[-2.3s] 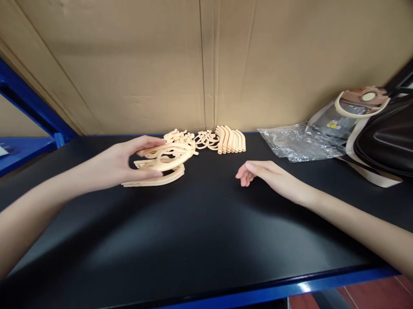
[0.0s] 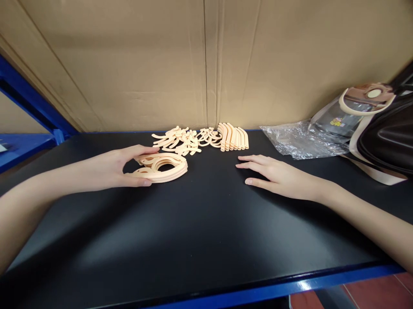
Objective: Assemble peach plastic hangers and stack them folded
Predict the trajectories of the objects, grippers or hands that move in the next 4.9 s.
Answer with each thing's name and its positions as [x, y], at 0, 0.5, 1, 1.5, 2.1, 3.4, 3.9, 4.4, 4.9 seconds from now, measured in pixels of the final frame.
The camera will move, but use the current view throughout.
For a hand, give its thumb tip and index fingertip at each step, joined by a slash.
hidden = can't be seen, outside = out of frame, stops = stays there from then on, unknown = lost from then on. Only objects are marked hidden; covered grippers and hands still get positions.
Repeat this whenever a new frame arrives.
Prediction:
short peach hanger extension: hidden hidden hidden hidden hidden hidden [223, 170] [212, 204] [208, 199]
left hand: [154, 178]/[157, 150] [154, 178]/[158, 154] [146, 178]/[149, 148] [144, 179]/[148, 147] [200, 201]/[211, 174] [196, 202]/[209, 191] [197, 203]/[212, 187] [198, 202]/[211, 189] [193, 195]/[207, 194]
right hand: [247, 183]/[236, 168] [247, 183]/[236, 168] [248, 183]/[236, 168] [248, 183]/[236, 168] [246, 182]/[236, 167] [209, 139]/[212, 141] [241, 189]/[245, 191] [228, 240]/[240, 230] [196, 144]/[200, 143]

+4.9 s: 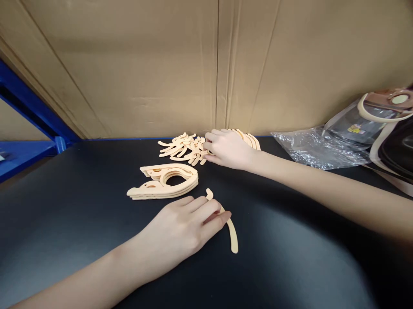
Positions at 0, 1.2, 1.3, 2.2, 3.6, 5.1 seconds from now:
short peach hanger extension: [229, 222] [238, 210] [236, 214] [241, 210] stops
short peach hanger extension: hidden [227, 197] [231, 203] stops
left hand: [212, 216]/[226, 213] [226, 220]/[240, 215] [223, 216]/[240, 208] [219, 208]/[233, 201] [215, 207]/[220, 210] [216, 206]/[221, 208]
right hand: [208, 153]/[212, 152] [253, 188]/[250, 186] [252, 190]/[249, 188] [246, 210]/[239, 200] [210, 144]/[214, 148] [261, 186]/[260, 180]

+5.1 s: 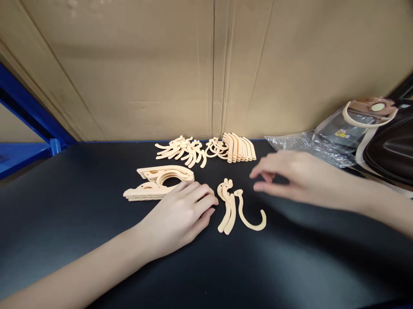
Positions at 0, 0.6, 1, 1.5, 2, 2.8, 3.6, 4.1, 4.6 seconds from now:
long peach hanger arm: hidden hidden hidden [239, 130] [244, 170] [243, 182] stops
long peach hanger arm: hidden hidden hidden [241, 127] [245, 166] [244, 175] stops
left hand: [212, 206]/[216, 208] [211, 207]/[215, 209] [211, 207]/[215, 209] [211, 209]/[216, 209] [214, 213]/[230, 201] [213, 215]/[227, 208] stops
right hand: [254, 186]/[253, 180] [234, 144]/[239, 143] [234, 145]/[241, 147] [239, 135]/[245, 134] [247, 174]/[246, 167] [223, 155]/[221, 155] [242, 161]/[231, 161] [247, 159]/[240, 163] [241, 147]/[245, 147]

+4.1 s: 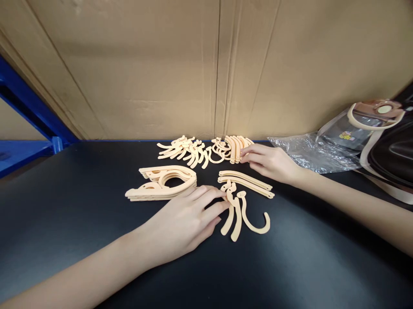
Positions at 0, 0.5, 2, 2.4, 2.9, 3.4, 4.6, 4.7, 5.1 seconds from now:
peach hanger hook: [250, 223] [250, 223] [258, 229] [257, 236] [280, 164] [287, 158] [279, 165] stops
long peach hanger arm: [247, 184] [247, 184] [247, 184] [247, 184] [251, 183] [253, 179] [244, 232] [240, 233] [235, 231]
left hand: [217, 217]/[230, 210] [218, 217]/[232, 209] [217, 193]/[222, 184] [222, 175]/[216, 178] [224, 177]/[218, 182] [222, 169]/[220, 176] [242, 178]/[238, 186] stops
right hand: [251, 161]/[243, 164] [244, 147]/[249, 148] [266, 213]/[250, 216] [267, 221]/[269, 227] [281, 174]/[287, 182] [283, 169]/[287, 173] [277, 177]/[282, 182] stops

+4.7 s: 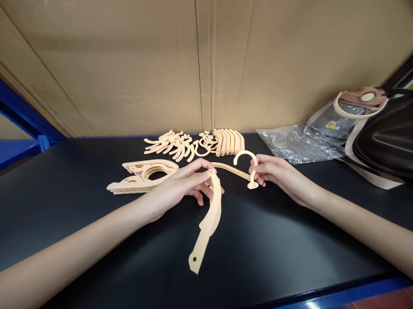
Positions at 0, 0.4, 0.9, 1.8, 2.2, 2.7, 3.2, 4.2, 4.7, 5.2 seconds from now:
peach hanger hook: [252, 156] [252, 157] [238, 150] [229, 161] [228, 157] [227, 158] [228, 159] [231, 155] [231, 157] [228, 159]
long peach hanger arm: [210, 220] [205, 219] [200, 228] [207, 191] [188, 195] [193, 190] [192, 193] [189, 189] [194, 187] [194, 188]
left hand: [215, 171]/[212, 178] [214, 170]/[211, 178] [219, 178]/[217, 188] [212, 178]/[213, 191] [213, 194]/[205, 204] [217, 188]/[214, 191] [214, 192]/[212, 194] [212, 186]/[207, 191] [216, 189]/[210, 199] [219, 190]/[212, 194]
right hand: [252, 168]/[256, 172] [251, 168]/[256, 175] [237, 162]/[241, 162] [224, 172]/[228, 155] [223, 171]/[222, 158] [225, 170]/[220, 164] [224, 172]/[220, 159] [227, 169]/[226, 160] [228, 168]/[224, 157] [226, 171]/[222, 161]

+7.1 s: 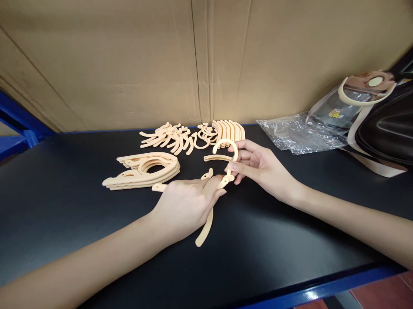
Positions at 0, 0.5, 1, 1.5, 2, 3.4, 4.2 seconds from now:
peach hanger hook: [234, 149] [235, 149] [216, 144] [204, 149] [205, 153] [214, 161] [212, 158]
long peach hanger arm: [194, 185] [194, 186] [183, 208] [178, 208] [176, 215] [178, 213] [177, 219]
long peach hanger arm: [225, 158] [225, 158] [225, 158] [231, 161] [235, 168] [235, 185] [234, 186]
left hand: [224, 187]/[217, 186] [219, 187]/[217, 184] [224, 180]/[221, 176] [215, 173]/[212, 181] [211, 176]/[210, 190] [211, 170]/[220, 183] [213, 178]/[223, 180]
right hand: [226, 167]/[230, 155] [225, 167]/[228, 157] [231, 155]/[230, 150] [243, 161]/[238, 162] [249, 160]/[247, 165] [231, 191]/[238, 185] [232, 189]/[238, 184]

